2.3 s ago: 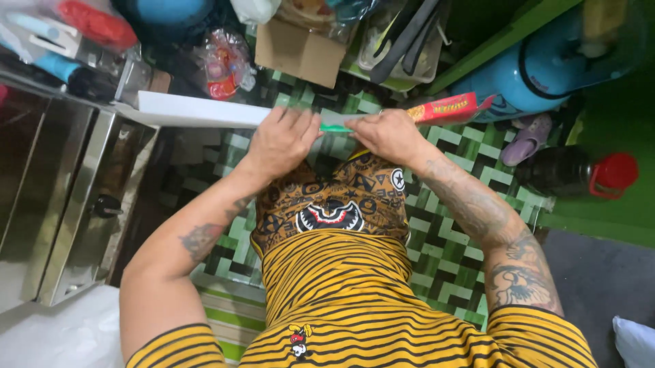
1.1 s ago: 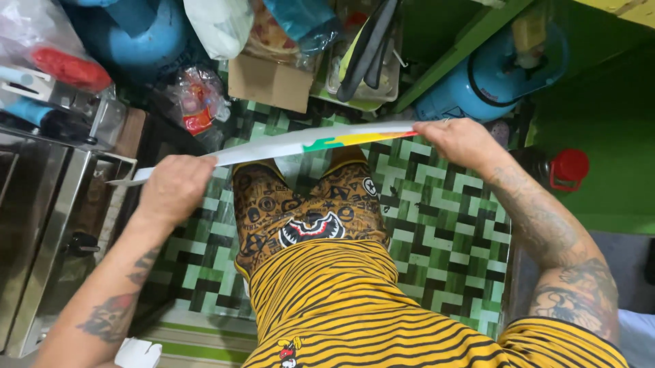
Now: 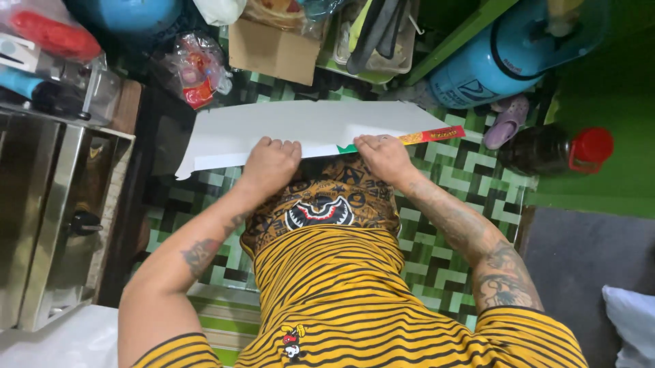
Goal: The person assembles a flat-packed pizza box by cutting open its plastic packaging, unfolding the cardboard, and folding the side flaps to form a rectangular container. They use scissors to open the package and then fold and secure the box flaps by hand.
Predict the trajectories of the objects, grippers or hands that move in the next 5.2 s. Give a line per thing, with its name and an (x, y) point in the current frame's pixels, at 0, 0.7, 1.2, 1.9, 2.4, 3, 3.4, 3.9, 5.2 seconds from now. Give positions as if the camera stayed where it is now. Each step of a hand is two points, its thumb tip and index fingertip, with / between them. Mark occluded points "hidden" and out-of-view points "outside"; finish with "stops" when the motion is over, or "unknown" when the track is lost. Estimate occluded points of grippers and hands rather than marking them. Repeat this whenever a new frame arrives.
cardboard pizza box: (317, 128) (308, 126) (306, 127) (313, 137) (302, 171) (324, 179) (280, 170) (286, 156) (326, 111)
left hand: (300, 158)/(300, 149) (308, 162)/(306, 156) (290, 161)/(291, 156) (294, 162)/(260, 151) (250, 137)/(227, 96) (248, 124)/(250, 105) (266, 247)/(273, 203) (264, 215)/(268, 205) (304, 137)/(308, 127)
right hand: (357, 150)/(354, 142) (391, 167)/(386, 156) (412, 190)/(406, 173) (378, 232)/(378, 211) (384, 154)/(399, 131) (379, 195)/(376, 175) (316, 222)/(315, 215) (354, 192)/(349, 183) (349, 134)/(363, 143)

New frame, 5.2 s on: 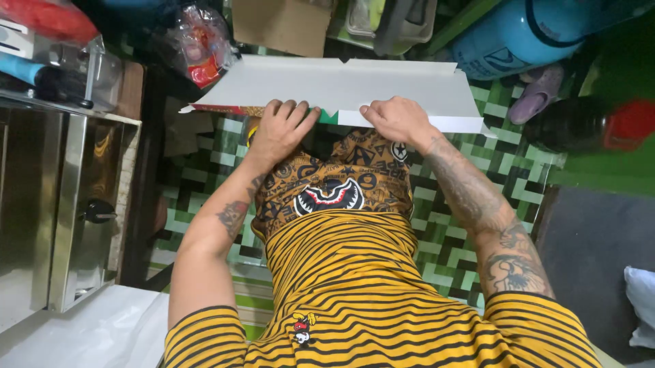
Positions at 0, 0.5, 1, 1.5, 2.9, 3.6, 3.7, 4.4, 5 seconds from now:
cardboard pizza box: (336, 90) (339, 98) (324, 104) (338, 107) (349, 119) (327, 125) (317, 121) (333, 117) (333, 148)
left hand: (312, 120)/(317, 109) (323, 108)/(319, 100) (315, 117)/(310, 116) (321, 126)/(316, 121) (246, 140)/(244, 140) (236, 166)/(236, 164) (268, 170)/(271, 156) (300, 156)/(302, 154) (269, 155)/(272, 154)
right hand: (360, 116)/(376, 123) (357, 113)/(360, 85) (357, 116)/(354, 99) (413, 131)/(407, 117) (412, 137)/(418, 138) (432, 162)/(424, 145) (421, 169)/(413, 154) (444, 172)/(435, 156) (450, 207)/(438, 202)

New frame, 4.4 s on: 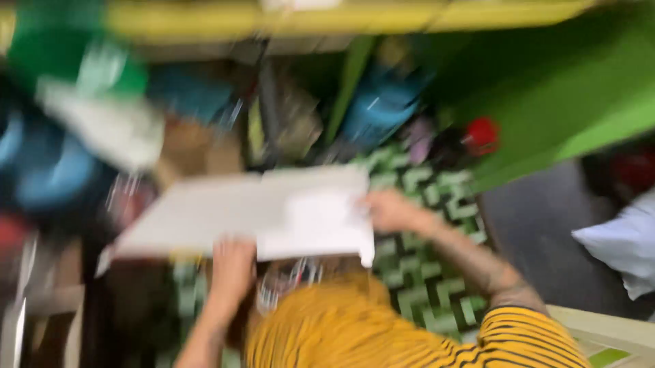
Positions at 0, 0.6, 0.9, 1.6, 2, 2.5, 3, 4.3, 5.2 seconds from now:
cardboard pizza box: (261, 215) (268, 238) (269, 252) (276, 259) (285, 257) (255, 215) (252, 210) (239, 179) (264, 225)
left hand: (246, 259)/(248, 257) (216, 269)/(217, 267) (222, 281)/(213, 288) (230, 297)/(221, 304) (238, 291)/(231, 285) (234, 267)/(193, 271) (258, 249)/(257, 236) (144, 224)/(147, 232) (230, 273)/(229, 267)
right hand: (365, 219)/(354, 210) (377, 242)/(367, 243) (364, 182)/(356, 156) (330, 229)/(325, 228) (340, 236)/(334, 231) (321, 227)/(333, 213) (284, 236)/(275, 227) (346, 154)/(355, 135) (306, 146)/(290, 140)

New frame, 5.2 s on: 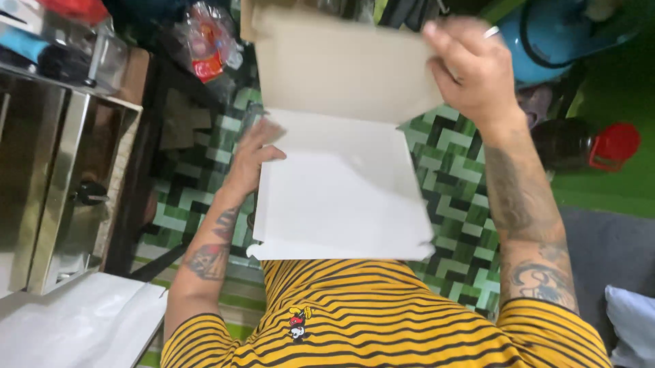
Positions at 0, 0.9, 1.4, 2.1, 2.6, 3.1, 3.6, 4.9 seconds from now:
cardboard pizza box: (338, 128) (335, 134) (334, 151) (334, 98) (328, 98) (333, 101) (326, 116) (327, 136)
left hand: (280, 158)/(282, 151) (265, 167)/(281, 149) (276, 184)/(288, 170) (285, 139)/(260, 134) (324, 149)/(319, 131) (325, 129)/(321, 124) (287, 153)/(282, 142) (262, 193)/(248, 198)
right hand: (437, 59)/(426, 40) (389, 156)/(380, 145) (389, 174)/(382, 165) (385, 141)/(392, 135) (335, 155)/(335, 129) (362, 128)/(364, 118) (403, 138)/(403, 127) (435, 160)/(439, 161)

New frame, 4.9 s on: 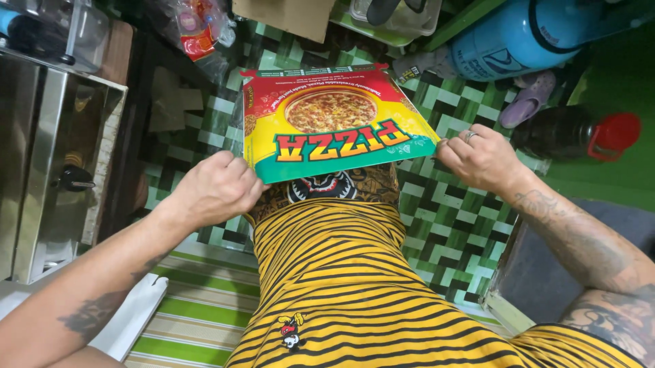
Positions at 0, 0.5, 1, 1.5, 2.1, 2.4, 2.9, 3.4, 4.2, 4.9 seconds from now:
cardboard pizza box: (330, 119) (321, 109) (327, 66) (347, 127) (327, 75) (279, 73) (329, 118) stops
left hand: (261, 179)/(245, 183) (317, 172)/(329, 146) (215, 76)/(212, 69) (299, 114)/(263, 85) (203, 159)/(166, 120) (225, 190)/(163, 157) (325, 248)/(308, 233) (308, 213)/(300, 210) (324, 211)/(337, 187) (278, 154)/(269, 157)
right hand: (442, 146)/(447, 147) (393, 176)/(398, 176) (439, 94)/(450, 57) (408, 109)/(410, 104) (335, 153)/(321, 136) (290, 136)/(306, 128) (369, 240)/(377, 221) (348, 215)/(364, 204) (349, 216)/(357, 195) (433, 149)/(431, 146)

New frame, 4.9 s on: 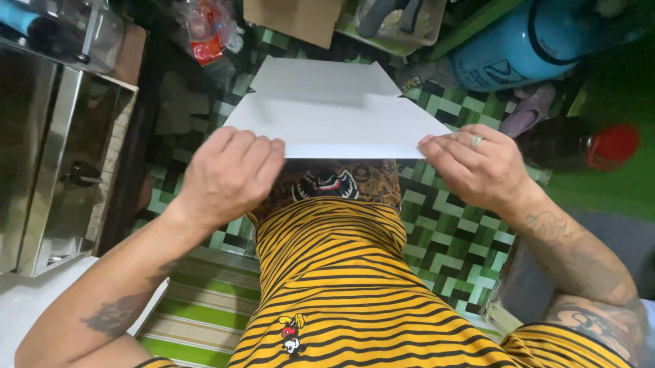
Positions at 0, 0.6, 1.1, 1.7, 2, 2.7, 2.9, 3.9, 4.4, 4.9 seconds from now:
cardboard pizza box: (327, 107) (325, 126) (314, 89) (412, 48) (351, 123) (343, 106) (339, 98) (351, 78) (341, 91) (345, 108)
left hand: (278, 145)/(269, 148) (304, 182)/(318, 172) (50, 133)/(22, 123) (172, 35)/(143, 13) (298, 204)/(281, 179) (328, 184)/(313, 174) (316, 175)/(300, 170) (354, 107)/(352, 87) (340, 135)/(328, 131) (283, 176)/(265, 163)
right hand: (431, 145)/(429, 142) (403, 212)/(397, 208) (441, 106)/(481, 68) (612, 133)/(618, 147) (375, 206)/(373, 198) (349, 192)/(360, 163) (374, 169)/(381, 154) (356, 105)/(357, 81) (417, 135)/(420, 121) (440, 177)/(439, 164)

